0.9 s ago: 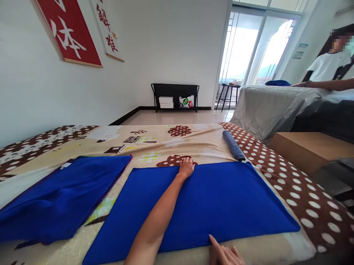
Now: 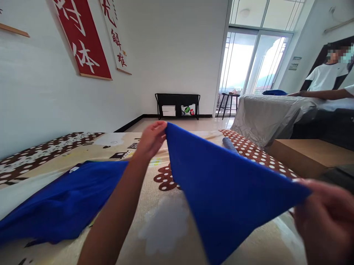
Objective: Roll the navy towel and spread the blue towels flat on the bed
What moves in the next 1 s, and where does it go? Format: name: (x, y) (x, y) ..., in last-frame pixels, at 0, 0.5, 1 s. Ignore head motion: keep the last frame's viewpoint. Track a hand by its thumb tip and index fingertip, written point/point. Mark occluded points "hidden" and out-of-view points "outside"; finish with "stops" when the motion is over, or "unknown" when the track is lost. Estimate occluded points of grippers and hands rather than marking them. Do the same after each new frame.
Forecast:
blue rectangular towel: (227, 188) (180, 197) (182, 151)
left hand: (169, 123)/(169, 126) (145, 131)/(140, 127) unknown

